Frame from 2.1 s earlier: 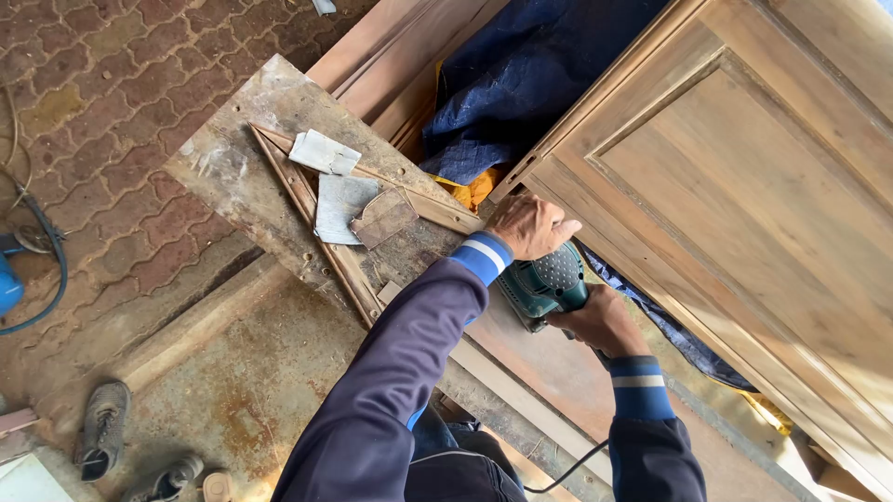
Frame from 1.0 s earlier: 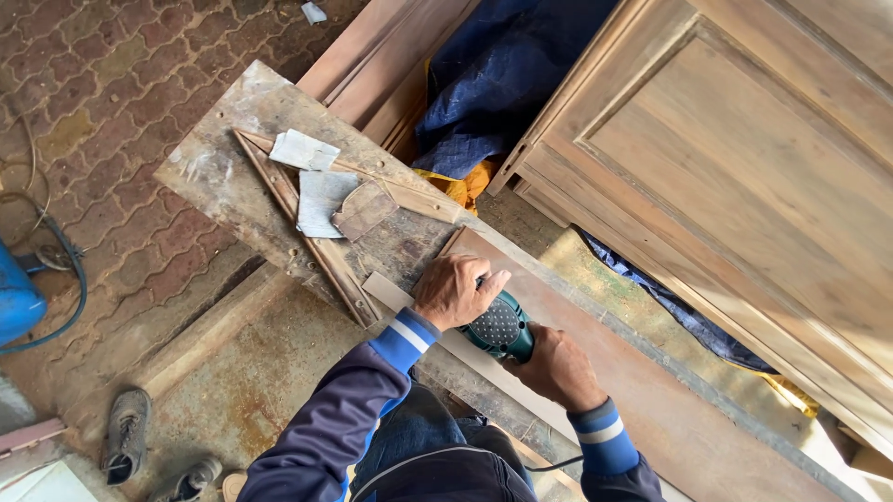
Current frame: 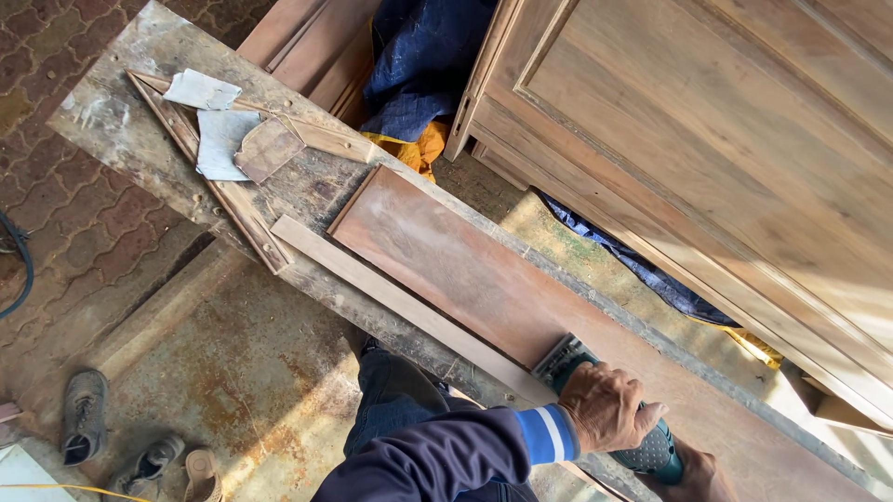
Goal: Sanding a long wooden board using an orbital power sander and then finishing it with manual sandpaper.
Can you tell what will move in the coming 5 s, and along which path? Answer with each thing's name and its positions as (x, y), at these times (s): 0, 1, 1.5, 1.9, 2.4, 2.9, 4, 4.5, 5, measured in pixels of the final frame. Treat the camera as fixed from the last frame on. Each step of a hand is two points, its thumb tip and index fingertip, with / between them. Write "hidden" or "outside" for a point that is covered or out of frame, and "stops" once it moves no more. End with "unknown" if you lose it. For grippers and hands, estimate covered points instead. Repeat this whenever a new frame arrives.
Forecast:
left hand: (662, 410)/(627, 401) (438, 250)/(411, 264) (388, 196)/(364, 208) (493, 259)/(468, 267) (698, 409)/(656, 414) (838, 494)/(787, 477) (637, 248)/(603, 254) (511, 160)/(488, 178) (404, 100)/(395, 134)
right hand: (639, 476)/(647, 435) (446, 337)/(461, 315) (398, 290)/(414, 274) (496, 346)/(511, 333) (664, 481)/(671, 457) outside (636, 334)/(642, 310) (528, 260)/(537, 238) (437, 213)/(450, 203)

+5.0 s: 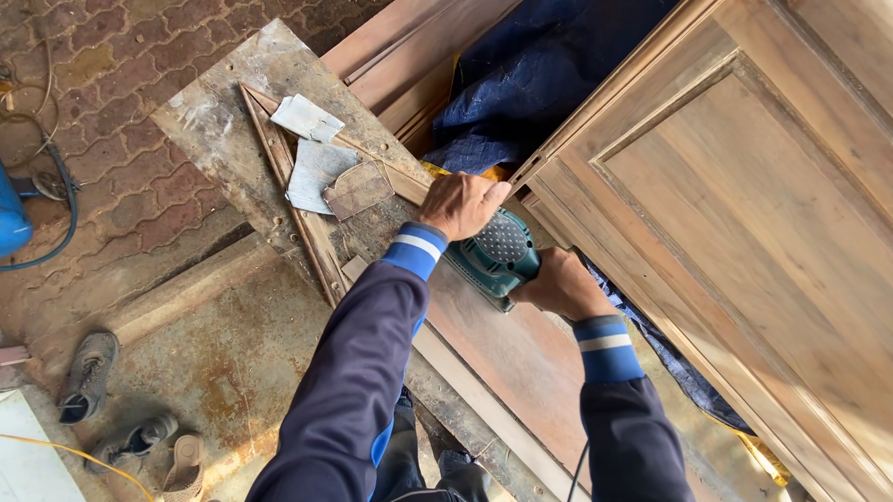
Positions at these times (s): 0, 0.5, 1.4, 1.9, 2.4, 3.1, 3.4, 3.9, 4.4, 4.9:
left hand: (506, 182)/(484, 206) (524, 196)/(498, 223) (564, 241)/(537, 256) (498, 181)/(478, 197) (617, 276)/(588, 281) outside outside (769, 480)/(731, 473) (624, 348)/(597, 346) (510, 217)/(493, 226)
right hand: (512, 296)/(523, 285) (521, 312)/(535, 300) (551, 349)/(563, 337) (500, 297)/(523, 281) (589, 380)/(601, 371) outside outside outside (600, 443)/(616, 438) (505, 324)/(522, 320)

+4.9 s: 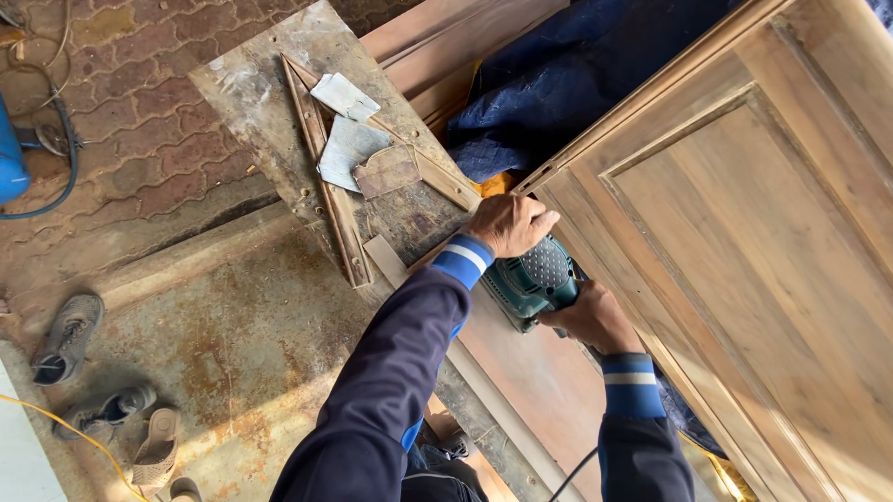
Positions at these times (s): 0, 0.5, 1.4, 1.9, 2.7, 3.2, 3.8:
left hand: (558, 215)/(537, 223) (527, 189)/(506, 200) (731, 405)/(698, 400) outside (745, 428)/(710, 427) (606, 289)/(580, 299) (511, 193)/(489, 209)
right hand: (541, 317)/(557, 315) (516, 295)/(529, 288) (672, 491)/(682, 485) outside outside/(716, 494) (597, 392)/(605, 382) (508, 302)/(524, 291)

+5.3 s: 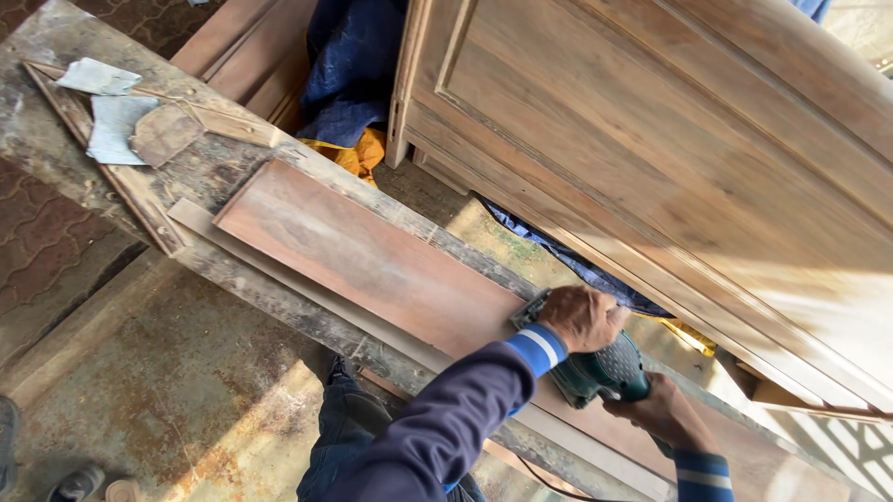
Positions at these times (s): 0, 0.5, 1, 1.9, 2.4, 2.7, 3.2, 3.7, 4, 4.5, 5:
left hand: (627, 308)/(606, 317) (649, 351)/(627, 355) (495, 270)/(476, 291) (232, 140)/(233, 165) (250, 128)/(247, 154) (348, 179)/(340, 203) (422, 262)/(419, 275) (325, 218)/(319, 245) (258, 171)/(255, 201) (229, 154)/(227, 177) (283, 196)/(275, 226)
right hand: (606, 406)/(622, 401) (631, 441)/(646, 430) (516, 365)/(532, 348) (279, 250)/(302, 234) (290, 242)/(309, 230) (374, 289)/(389, 279) (457, 366)/(473, 353) (369, 323)/(382, 309) (302, 276)/(318, 257) (283, 266)/(307, 247) (323, 302)/(337, 290)

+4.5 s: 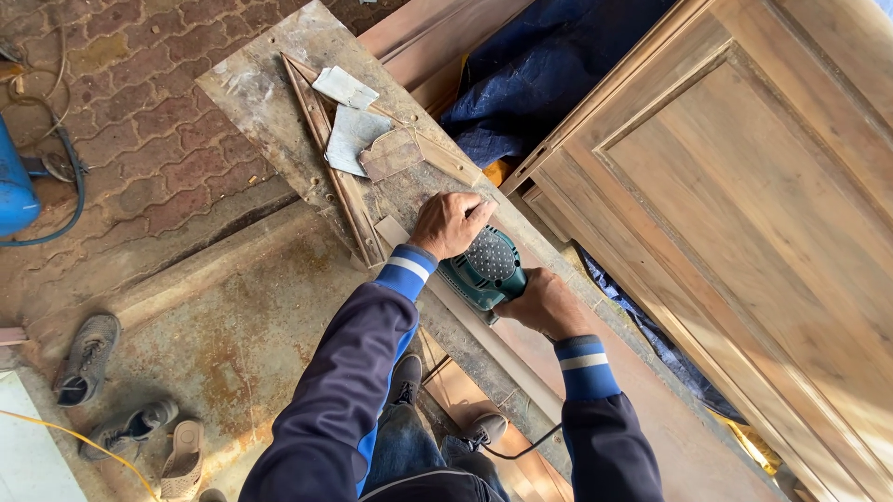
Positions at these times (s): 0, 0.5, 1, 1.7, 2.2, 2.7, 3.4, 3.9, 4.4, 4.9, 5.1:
left hand: (492, 201)/(471, 217) (523, 249)/(501, 273) (507, 226)/(490, 246) (520, 243)/(496, 265) (658, 363)/(630, 374) (760, 481)/(726, 469) (734, 475)/(694, 466) (709, 454)/(669, 443) (808, 497)/(774, 483) outside outside/(813, 490)
right hand: (497, 312)/(514, 296) (528, 357)/(538, 346) (515, 331)/(526, 319) (522, 350)/(532, 336) (626, 454)/(641, 444) outside outside/(697, 498) outside/(676, 491) outside outside outside

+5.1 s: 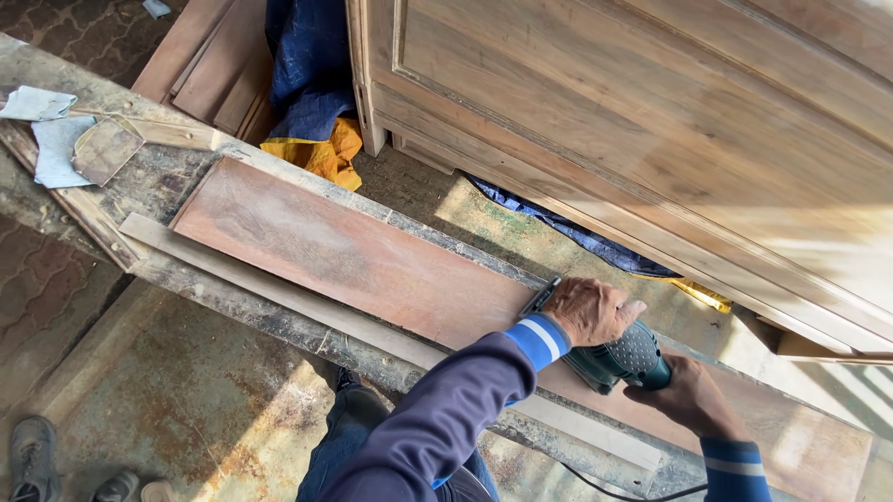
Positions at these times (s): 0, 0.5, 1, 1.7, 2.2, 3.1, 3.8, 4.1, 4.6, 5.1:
left hand: (642, 307)/(615, 312) (529, 240)/(511, 253) (376, 172)/(364, 192) (195, 80)/(203, 109) (155, 93)/(161, 122) (290, 161)/(293, 187) (552, 291)/(541, 298) (581, 313)/(569, 319) (469, 269)/(459, 289) (361, 235)/(351, 254)
right hand: (629, 394)/(648, 390) (549, 333)/(561, 315) (412, 269)/(426, 251) (254, 188)/(274, 169) (225, 201)/(244, 182) (333, 271)/(354, 261) (546, 394)/(564, 385) (580, 413)/(597, 401) (491, 371)/(508, 357) (394, 329)/(408, 307)

